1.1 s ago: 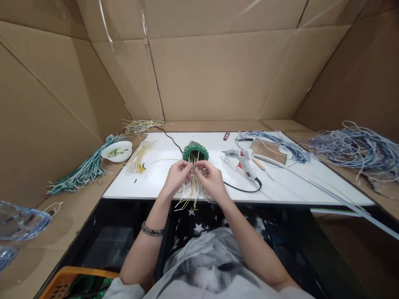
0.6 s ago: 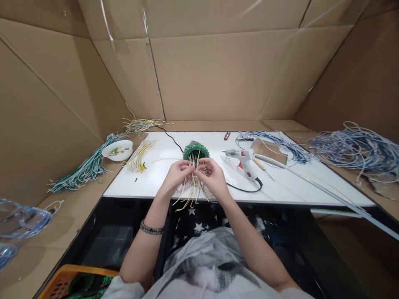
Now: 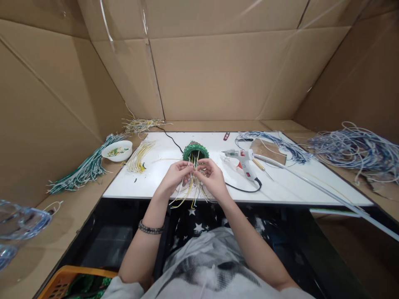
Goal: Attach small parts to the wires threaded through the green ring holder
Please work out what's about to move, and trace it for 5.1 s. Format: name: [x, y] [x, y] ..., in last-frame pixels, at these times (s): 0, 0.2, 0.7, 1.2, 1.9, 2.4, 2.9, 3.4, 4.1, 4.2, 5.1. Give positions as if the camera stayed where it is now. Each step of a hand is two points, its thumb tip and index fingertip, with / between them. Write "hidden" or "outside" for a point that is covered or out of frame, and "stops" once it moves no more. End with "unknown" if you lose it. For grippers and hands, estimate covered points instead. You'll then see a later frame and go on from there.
left hand: [196, 167]/[193, 167] [196, 168]/[193, 166] [197, 168]/[193, 174] [198, 167]/[193, 173] [197, 167]/[194, 169] [198, 165]/[193, 169] [198, 164]/[193, 170] [195, 161]/[189, 168] [192, 159]/[189, 165] [192, 159]/[190, 165] [193, 165]/[191, 170]
right hand: [193, 171]/[197, 164] [194, 170]/[197, 164] [206, 159]/[203, 150] [204, 149]/[195, 146] [206, 154]/[203, 147] [196, 173]/[194, 174] [195, 179]/[189, 176] [198, 176]/[195, 177] [201, 175]/[196, 177] [201, 174]/[196, 176] [201, 171]/[201, 174]

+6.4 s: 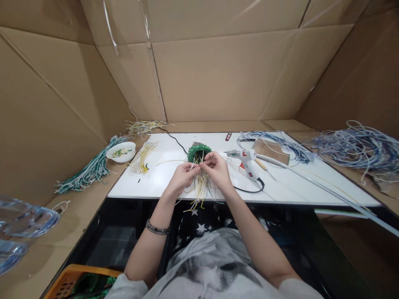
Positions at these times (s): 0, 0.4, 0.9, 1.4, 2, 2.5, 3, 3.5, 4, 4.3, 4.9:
left hand: [205, 167]/[198, 170] [206, 167]/[198, 170] [206, 167]/[200, 170] [202, 167]/[196, 173] [204, 165]/[200, 169] [201, 165]/[204, 165] [200, 164]/[203, 167] [201, 164]/[202, 169] [196, 163]/[193, 169] stops
right hand: [200, 163]/[205, 160] [203, 163]/[206, 160] [202, 165]/[201, 168] [201, 164]/[201, 168] [200, 166]/[205, 167] [204, 167]/[204, 171] [203, 168]/[205, 173] [203, 167]/[205, 172] [204, 170]/[204, 169] [201, 169]/[203, 173] [198, 170]/[201, 175]

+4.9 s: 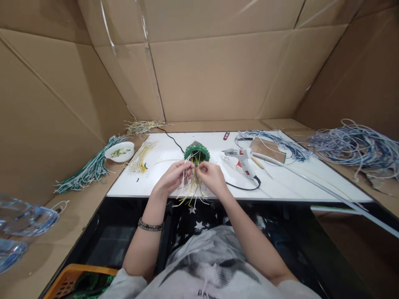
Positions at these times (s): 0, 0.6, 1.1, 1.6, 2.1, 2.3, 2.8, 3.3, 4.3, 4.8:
left hand: [194, 163]/[193, 170] [190, 166]/[187, 170] [191, 170]/[190, 171] [196, 167]/[194, 173] [195, 167]/[195, 171] [194, 166]/[194, 170] [195, 168]/[191, 174] [193, 168]/[190, 174] [193, 175]/[193, 168] [194, 175]/[194, 171]

